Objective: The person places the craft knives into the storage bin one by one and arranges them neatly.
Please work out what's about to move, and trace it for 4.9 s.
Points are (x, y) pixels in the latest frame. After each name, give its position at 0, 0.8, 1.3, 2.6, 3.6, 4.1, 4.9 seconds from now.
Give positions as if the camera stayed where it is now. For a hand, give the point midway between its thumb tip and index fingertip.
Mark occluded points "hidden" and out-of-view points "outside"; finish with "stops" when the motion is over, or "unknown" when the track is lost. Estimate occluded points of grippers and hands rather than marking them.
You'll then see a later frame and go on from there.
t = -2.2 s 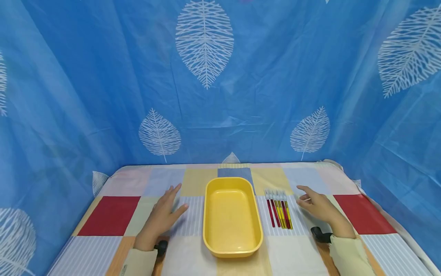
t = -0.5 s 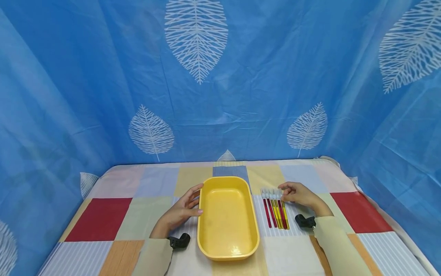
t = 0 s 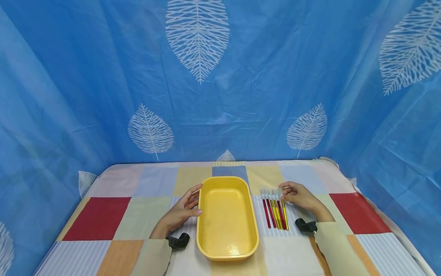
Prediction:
yellow craft knife: (285, 211) (285, 211) (282, 208) (259, 200) (236, 203) (226, 206) (214, 207)
right hand: (282, 194) (281, 192) (279, 188) (259, 181) (236, 183) (225, 187) (213, 190)

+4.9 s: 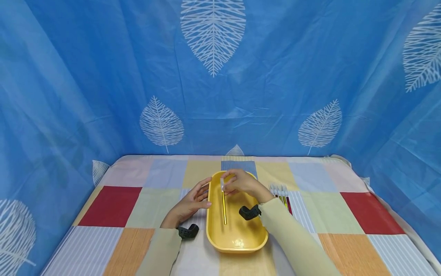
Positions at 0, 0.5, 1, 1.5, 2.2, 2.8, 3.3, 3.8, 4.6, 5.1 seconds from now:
yellow craft knife: (224, 202) (218, 207) (216, 210) stops
right hand: (223, 185) (218, 192) (217, 194) (217, 193) (224, 183) (240, 183) (262, 181) (281, 174) (290, 177) (289, 184)

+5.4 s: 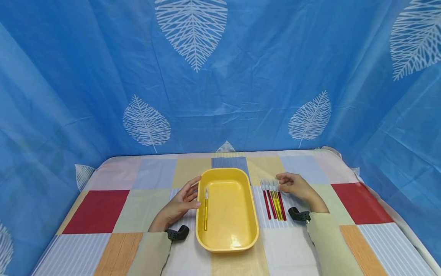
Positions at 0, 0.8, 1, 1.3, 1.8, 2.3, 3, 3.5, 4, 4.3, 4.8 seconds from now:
red craft knife: (281, 201) (282, 201) (284, 201) (286, 198) (283, 194) (275, 192) (263, 193) (253, 198) (241, 199) (234, 199) (227, 202)
right hand: (280, 184) (278, 185) (279, 184) (280, 181) (278, 175) (272, 172) (260, 175) (250, 176) (241, 177) (233, 178) (226, 181)

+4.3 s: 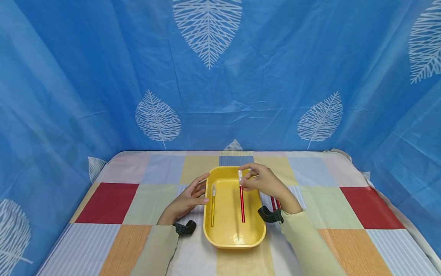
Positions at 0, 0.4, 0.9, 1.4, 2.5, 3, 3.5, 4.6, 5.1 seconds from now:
red craft knife: (242, 197) (235, 199) (227, 200) (223, 201) (216, 206) stops
right hand: (242, 176) (234, 178) (226, 182) (222, 183) (217, 190) (216, 188) (218, 183) (236, 181) (250, 181)

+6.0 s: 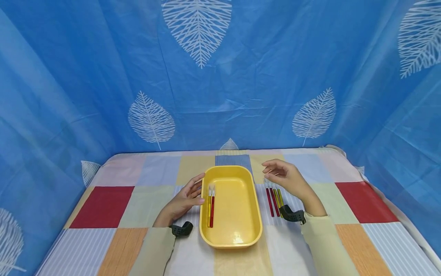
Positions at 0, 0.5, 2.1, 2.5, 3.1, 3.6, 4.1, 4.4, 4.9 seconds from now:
yellow craft knife: (280, 199) (280, 199) (281, 198) (280, 197) (281, 196) (282, 191) (279, 187) (275, 186) (265, 187)
right hand: (266, 171) (275, 170) (278, 183) (279, 182) (279, 177) (280, 174) (278, 169) (275, 167) (265, 168)

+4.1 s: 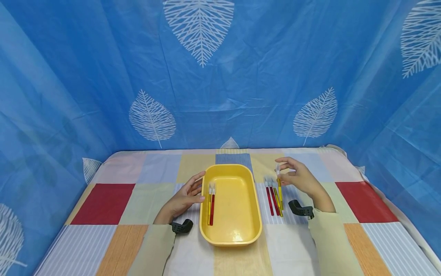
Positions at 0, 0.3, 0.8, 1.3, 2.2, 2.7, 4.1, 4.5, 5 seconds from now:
yellow craft knife: (280, 188) (276, 187) (266, 188) (253, 192) (235, 197) (227, 199) (217, 202) stops
right hand: (278, 168) (276, 167) (265, 168) (253, 172) (235, 177) (227, 180) (217, 186) stops

